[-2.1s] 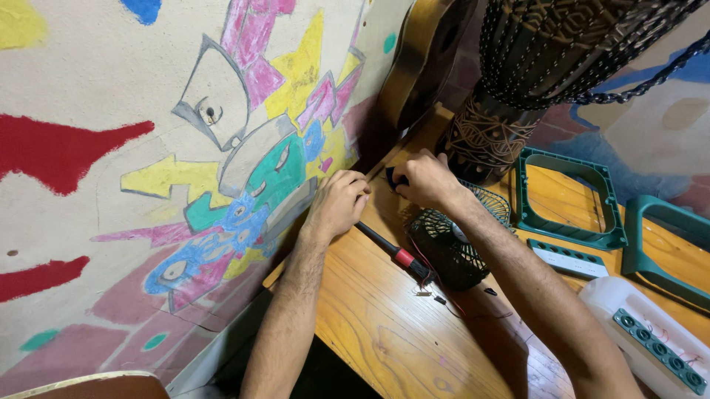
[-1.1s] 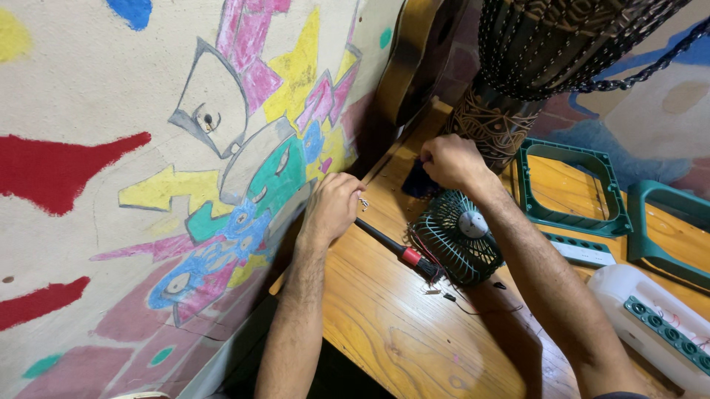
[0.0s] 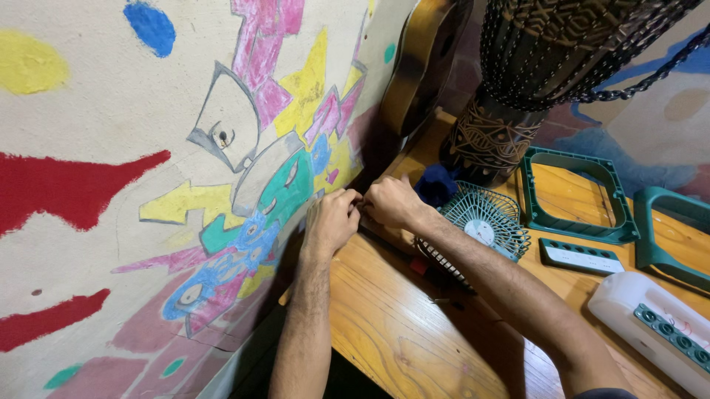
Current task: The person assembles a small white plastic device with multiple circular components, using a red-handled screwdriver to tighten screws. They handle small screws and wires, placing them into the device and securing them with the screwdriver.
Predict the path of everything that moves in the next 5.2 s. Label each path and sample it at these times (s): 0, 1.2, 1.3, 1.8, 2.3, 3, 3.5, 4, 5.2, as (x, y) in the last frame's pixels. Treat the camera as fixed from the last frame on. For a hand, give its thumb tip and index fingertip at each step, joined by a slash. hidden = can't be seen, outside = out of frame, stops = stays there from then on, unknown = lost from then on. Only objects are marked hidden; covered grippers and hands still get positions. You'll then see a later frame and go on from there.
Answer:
green switch strip with round sockets: (674, 336) (674, 336) (674, 336) (674, 336) (674, 336) (674, 336) (674, 336) (674, 336) (664, 326)
small screw: hidden (372, 193) (372, 193) (373, 198) (375, 200) (387, 200) (419, 208) (497, 221) hidden
left hand: (355, 209)/(358, 198) (359, 202)/(359, 198) (361, 201)/(361, 195) (369, 205)/(366, 200) (373, 204)/(371, 199) (387, 203)/(382, 200) (419, 212)/(415, 211) (498, 228)/(496, 225) (680, 347)/(678, 325)
right hand: (370, 208)/(378, 208) (377, 185)/(378, 191) (381, 187)/(377, 189) (384, 196)/(384, 186) (382, 198)/(382, 187) (393, 203)/(389, 203) (425, 208)/(421, 209) (498, 221)/(493, 221) outside/(702, 317)

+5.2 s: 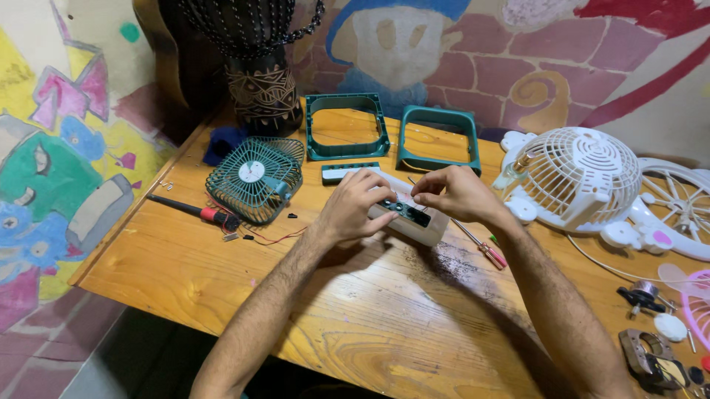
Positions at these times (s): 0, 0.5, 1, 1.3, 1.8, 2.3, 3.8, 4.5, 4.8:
green switch strip with round sockets: (402, 209) (414, 215) stops
left hand: (395, 218)/(390, 202) (415, 228)/(410, 213) (416, 228)/(410, 216) (416, 228)/(411, 216) (415, 227)/(409, 216) (416, 226)/(411, 215) (415, 228)/(409, 217) (414, 227)/(409, 217) (423, 233)/(419, 218)
right hand: (417, 200)/(414, 194) (431, 222)/(428, 216) (430, 226)/(427, 221) (427, 223)/(435, 228) (428, 223)/(434, 225) (427, 231)/(429, 216) (421, 222)/(429, 220) (426, 218)/(430, 214) (465, 217)/(467, 211)

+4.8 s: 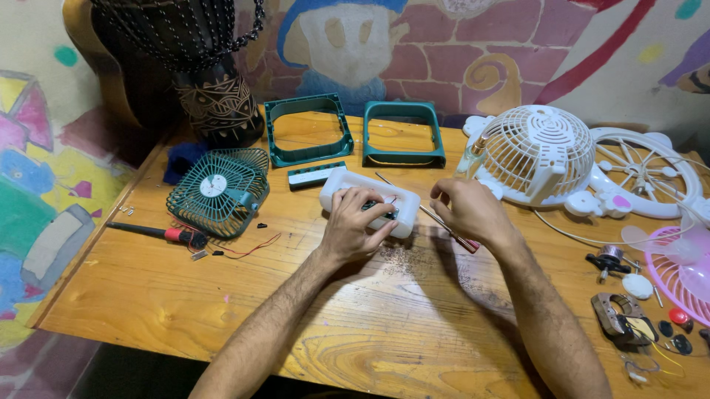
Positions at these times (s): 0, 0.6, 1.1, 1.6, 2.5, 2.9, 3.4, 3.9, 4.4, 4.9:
red-handled screwdriver: (446, 227) (430, 212) (439, 184) (467, 189) (566, 148) (535, 140) (481, 135) (467, 135) (461, 137) (434, 140)
left hand: (395, 226)/(391, 211) (395, 219)/(390, 215) (394, 222)/(390, 215) (409, 173)/(414, 155) (434, 178)/(431, 169) (423, 184)/(426, 183) (405, 199)/(409, 191) (403, 197)/(408, 189) (403, 199)/(407, 192) (390, 207)/(392, 197)
right hand: (435, 204)/(436, 198) (438, 214)/(440, 212) (447, 194)/(452, 194) (460, 190)/(462, 185) (554, 141)/(571, 113) (545, 120)/(553, 91) (478, 110)/(499, 69) (470, 108)/(487, 67) (468, 110)/(481, 69) (431, 115)/(433, 72)

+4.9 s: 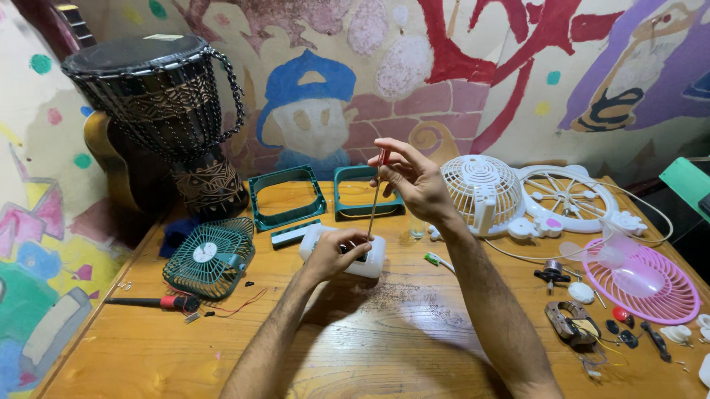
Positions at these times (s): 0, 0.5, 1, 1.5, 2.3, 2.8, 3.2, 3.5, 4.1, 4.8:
red-handled screwdriver: (378, 186) (370, 191) (368, 195) (366, 193) (364, 196) (362, 200) (365, 200) (369, 191) stops
left hand: (368, 248)/(370, 241) (367, 260)/(368, 247) (368, 258)/(368, 246) (372, 255)/(371, 242) (369, 192)/(364, 181) (369, 188)/(365, 181) (371, 193)/(371, 183) (374, 250)/(372, 239) (373, 260)/(371, 253) (371, 263)/(372, 253)
right hand: (382, 171)/(378, 143) (366, 177)/(366, 153) (357, 180)/(366, 160) (353, 174)/(371, 167) (351, 176)/(370, 167) (364, 166)/(353, 150) (360, 174)/(365, 157) (357, 175)/(361, 153) (370, 172)/(359, 152) (357, 174)/(364, 153)

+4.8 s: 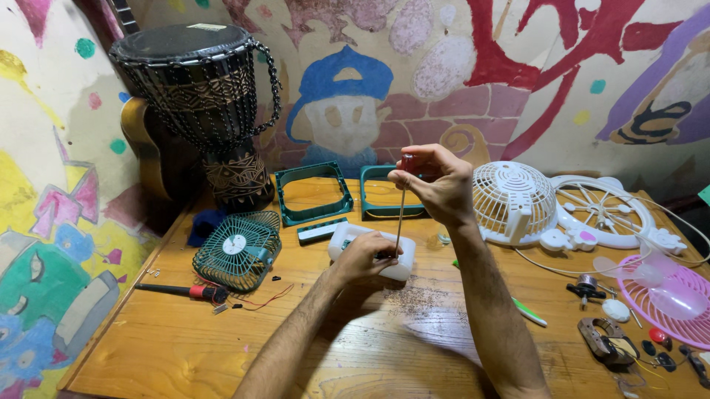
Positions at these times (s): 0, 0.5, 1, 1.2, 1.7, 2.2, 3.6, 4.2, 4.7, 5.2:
white plastic container: (372, 252) (372, 252) (372, 252) (372, 252) (372, 252) (381, 237) (378, 250) stops
red-handled screwdriver: (404, 194) (401, 192) (399, 195) (399, 195) (405, 193) (403, 197) (449, 193) stops
left hand: (398, 264)/(399, 255) (397, 263)/(399, 256) (397, 265)/(399, 257) (396, 265)/(399, 257) (396, 266)/(399, 256) (396, 254)/(398, 246) (395, 235)/(398, 228) (392, 242)/(397, 232) (393, 242)/(400, 229) (401, 260)/(400, 253)
right hand: (395, 175)/(404, 153) (404, 169)/(393, 142) (403, 177)/(396, 156) (396, 178)/(394, 155) (394, 175)/(408, 152) (394, 176)/(396, 157) (462, 160)/(468, 141) (474, 157)/(480, 139) (469, 158)/(476, 141) (468, 157)/(475, 141)

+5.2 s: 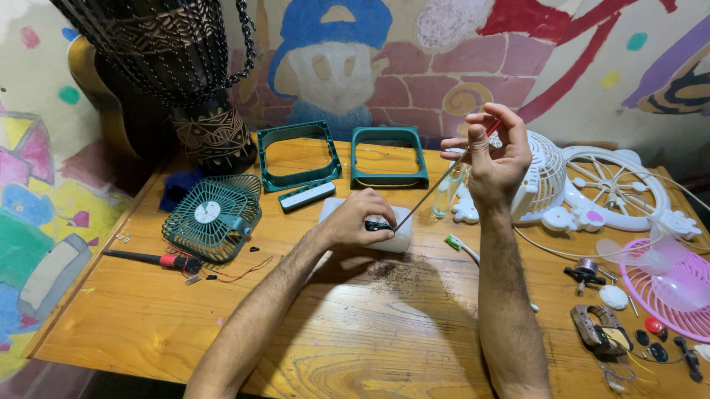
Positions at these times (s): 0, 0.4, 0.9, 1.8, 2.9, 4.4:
red-handled screwdriver: (453, 166) (440, 168) (409, 164) (414, 165) (402, 173) (394, 169)
right hand: (475, 127)/(486, 107) (456, 138)/(460, 108) (423, 130)/(413, 111) (401, 138)/(424, 115) (416, 138)/(418, 124) (395, 129)/(410, 121)

